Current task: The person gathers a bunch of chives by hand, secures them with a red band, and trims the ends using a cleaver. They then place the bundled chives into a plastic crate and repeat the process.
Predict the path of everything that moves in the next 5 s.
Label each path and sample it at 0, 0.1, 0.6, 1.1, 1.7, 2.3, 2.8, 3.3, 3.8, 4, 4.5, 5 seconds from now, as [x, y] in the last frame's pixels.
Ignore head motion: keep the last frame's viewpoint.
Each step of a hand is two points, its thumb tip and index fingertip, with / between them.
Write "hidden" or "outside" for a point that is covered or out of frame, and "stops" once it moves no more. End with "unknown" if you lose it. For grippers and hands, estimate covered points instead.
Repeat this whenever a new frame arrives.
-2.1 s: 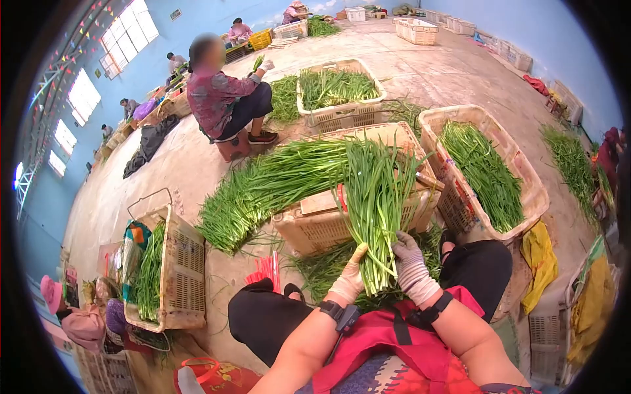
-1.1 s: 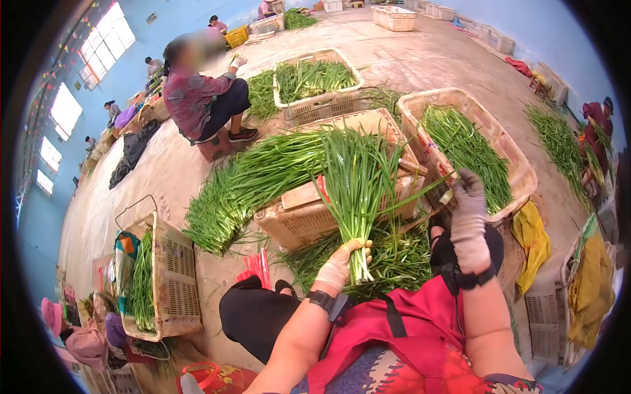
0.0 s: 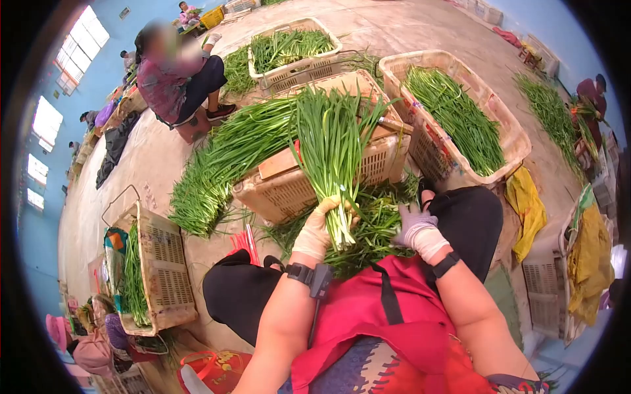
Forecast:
left hand: [335, 199]/[344, 200] [335, 198]/[343, 198] [326, 193]/[332, 190] [329, 193]/[337, 191] [335, 206]/[340, 202] [336, 206]/[343, 198] [320, 206]/[349, 190] [318, 211]/[336, 199] [319, 210]/[340, 198] [320, 210]/[340, 197] [320, 211]/[341, 197] [327, 202]/[352, 195]
right hand: [391, 240]/[402, 206] [400, 263]/[402, 228] [529, 271]/[536, 232] [430, 246]/[418, 232] [356, 208]/[357, 197] [372, 197]/[372, 194] [375, 202]/[379, 196] [334, 186]/[343, 155] [340, 175]/[332, 153] [344, 190]/[341, 169] [342, 199]/[344, 168] [364, 178]/[367, 156]

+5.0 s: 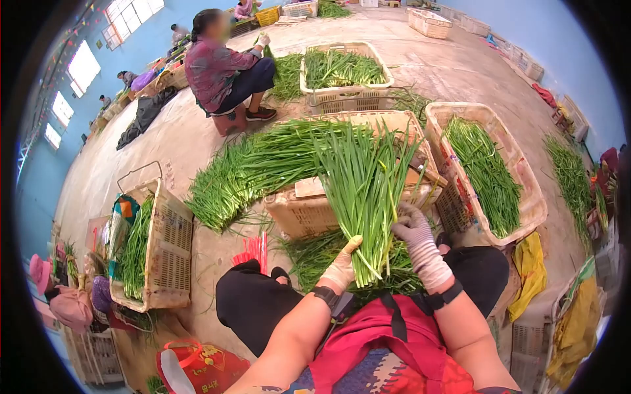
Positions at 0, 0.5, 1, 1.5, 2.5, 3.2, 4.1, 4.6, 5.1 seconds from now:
bunch of green chives: [366, 199] [363, 198] [367, 197] [345, 145] [319, 181] [323, 190] [322, 182] stops
left hand: [358, 236]/[380, 235] [356, 239]/[381, 235] [365, 238]/[379, 241] [363, 222]/[380, 197] [334, 219]/[348, 197] [324, 227]/[351, 210] [340, 213]/[357, 204] [344, 211]/[354, 207] [359, 217]/[360, 218]
right hand: [397, 222]/[404, 202] [414, 247]/[419, 242] [396, 242]/[394, 237] [390, 272]/[394, 227] [361, 235]/[361, 215] [363, 241]/[359, 228] [380, 266]/[380, 261] [405, 283]/[408, 281] [374, 254]/[378, 248]

